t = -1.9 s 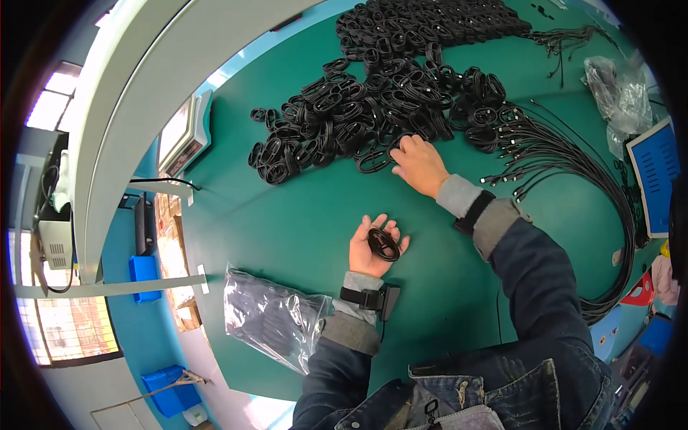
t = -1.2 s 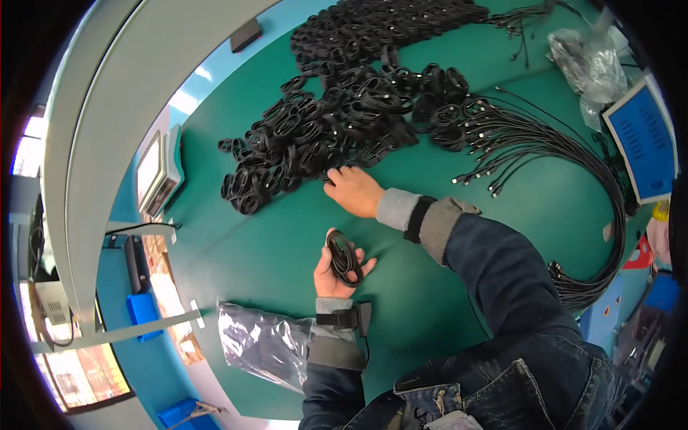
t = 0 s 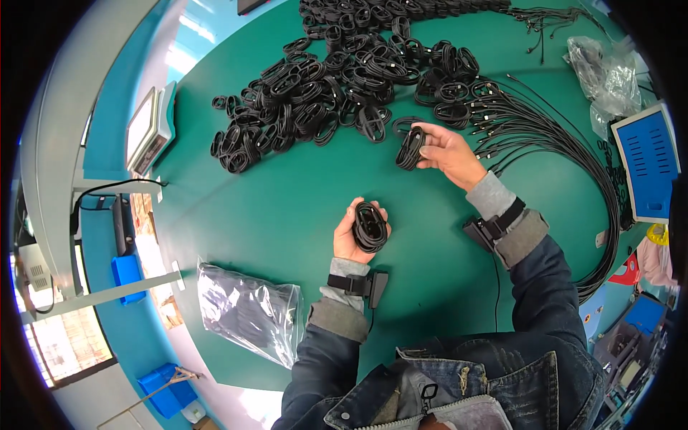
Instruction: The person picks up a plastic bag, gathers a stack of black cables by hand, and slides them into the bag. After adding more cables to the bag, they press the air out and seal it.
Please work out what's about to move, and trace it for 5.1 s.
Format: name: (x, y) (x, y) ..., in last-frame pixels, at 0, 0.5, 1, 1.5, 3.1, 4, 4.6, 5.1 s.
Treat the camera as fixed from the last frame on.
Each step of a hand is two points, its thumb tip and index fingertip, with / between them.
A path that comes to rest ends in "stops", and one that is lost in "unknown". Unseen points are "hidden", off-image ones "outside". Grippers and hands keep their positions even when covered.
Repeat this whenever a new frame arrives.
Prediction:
stack of coiled black cables: (370, 227) (378, 236) (377, 240) (368, 280) (379, 294) (368, 295) (379, 301) (376, 298)
coiled black cable: (410, 148) (384, 221) (416, 249) (416, 249) hidden hidden hidden hidden
coiled black cable: (405, 126) (405, 126) (407, 153) (425, 243) hidden hidden hidden hidden
left hand: (347, 210)/(357, 201) (356, 216)/(366, 200) (363, 221)/(365, 213) (357, 259)/(360, 251) (359, 285)/(359, 275) (362, 290)/(357, 264) (366, 282)/(374, 269) (377, 292)/(368, 271)
right hand: (421, 148)/(412, 127) (377, 207)/(368, 188) (412, 164)/(406, 141) (433, 251)/(427, 217) (383, 312)/(383, 274) (369, 301)/(379, 273) (373, 318)/(386, 281) (376, 309)/(376, 280)

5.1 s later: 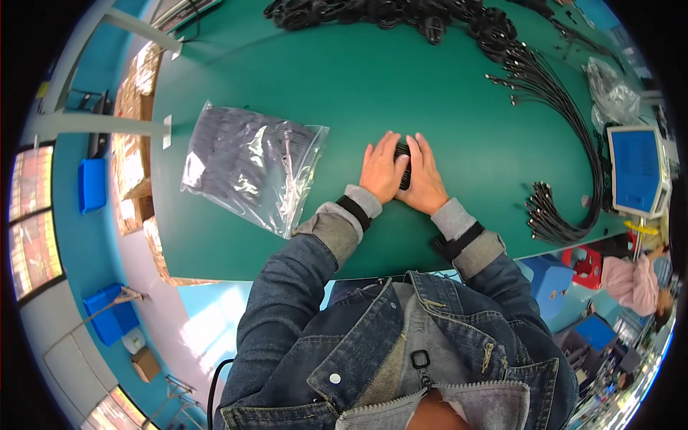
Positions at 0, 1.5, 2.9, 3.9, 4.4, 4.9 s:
stack of coiled black cables: (402, 167) (291, 185) (279, 189) (275, 187) hidden hidden
left hand: (404, 160)/(399, 138) (294, 222)/(290, 225) (295, 227)/(296, 238) stops
right hand: (395, 184)/(412, 141) (291, 208)/(292, 167) (295, 184)/(285, 167) (295, 170)/(283, 157) (287, 196)/(294, 180) (291, 202)/(298, 186)

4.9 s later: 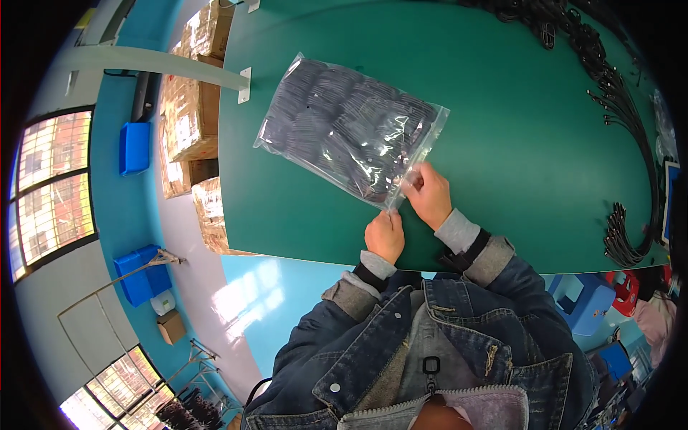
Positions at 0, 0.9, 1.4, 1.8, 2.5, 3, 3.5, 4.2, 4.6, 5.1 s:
clear plastic zip bag of cables: (350, 129) (349, 129) (349, 128) (349, 129) (350, 130) (348, 131) (346, 129) (348, 125) (375, 136) (382, 119)
left hand: (393, 211)/(392, 222) (393, 212)/(391, 219) (394, 211)/(393, 224) (398, 211)/(393, 225) (396, 210)/(394, 221) (394, 212)/(391, 226) (393, 209)/(388, 224) (393, 241)/(380, 247) (429, 97)/(427, 95) (434, 74)/(428, 79)
right hand: (399, 182)/(408, 166) (388, 204)/(392, 182) (396, 184)/(400, 167) (394, 175)/(397, 164) (390, 194)/(394, 180) (390, 167)/(393, 151) (396, 158)/(396, 147) (427, 96)/(427, 102) (432, 90)/(427, 93) (410, 140)/(416, 146)

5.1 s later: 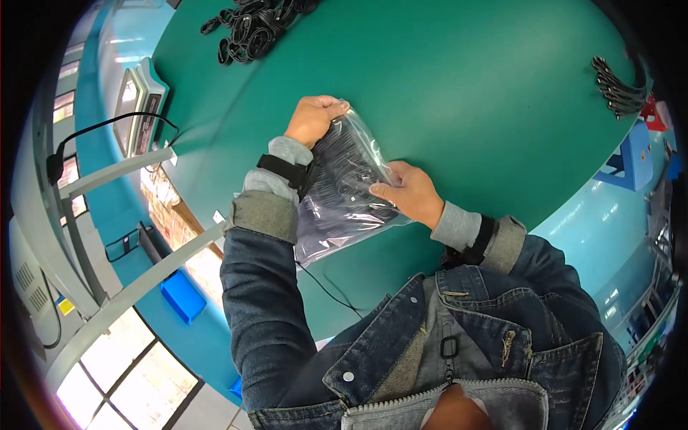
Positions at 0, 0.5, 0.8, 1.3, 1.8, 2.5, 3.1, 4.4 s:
clear plastic zip bag of cables: (342, 185) (340, 183) (340, 183) (332, 176) (329, 176) (348, 190) (344, 190) (333, 199)
left hand: (346, 104)/(347, 112) (337, 96)/(340, 103) (335, 94)/(338, 101) (313, 85)/(315, 91) (311, 90)/(314, 96) (345, 109)/(351, 119) (347, 106)/(353, 116) (360, 129)/(357, 132)
right hand: (377, 184)/(387, 179) (396, 197)/(394, 207) (404, 204)/(403, 214) (426, 177)/(422, 180) (405, 179)/(406, 190) (418, 225)/(429, 227) (369, 142)/(368, 147) (362, 141)/(365, 148)

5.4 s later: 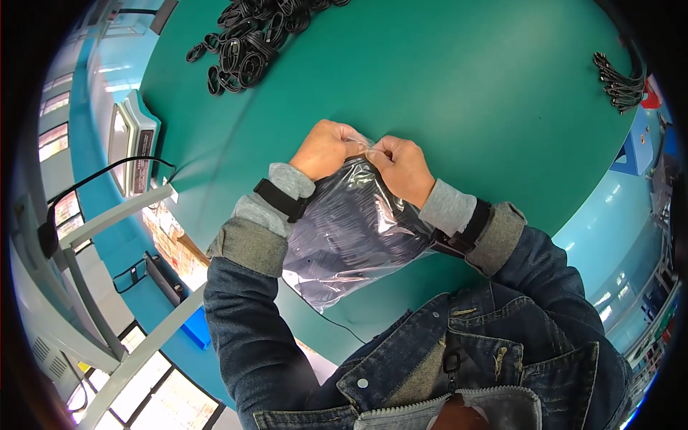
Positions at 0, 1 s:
right hand: (367, 153)/(375, 159) (383, 170)/(391, 174)

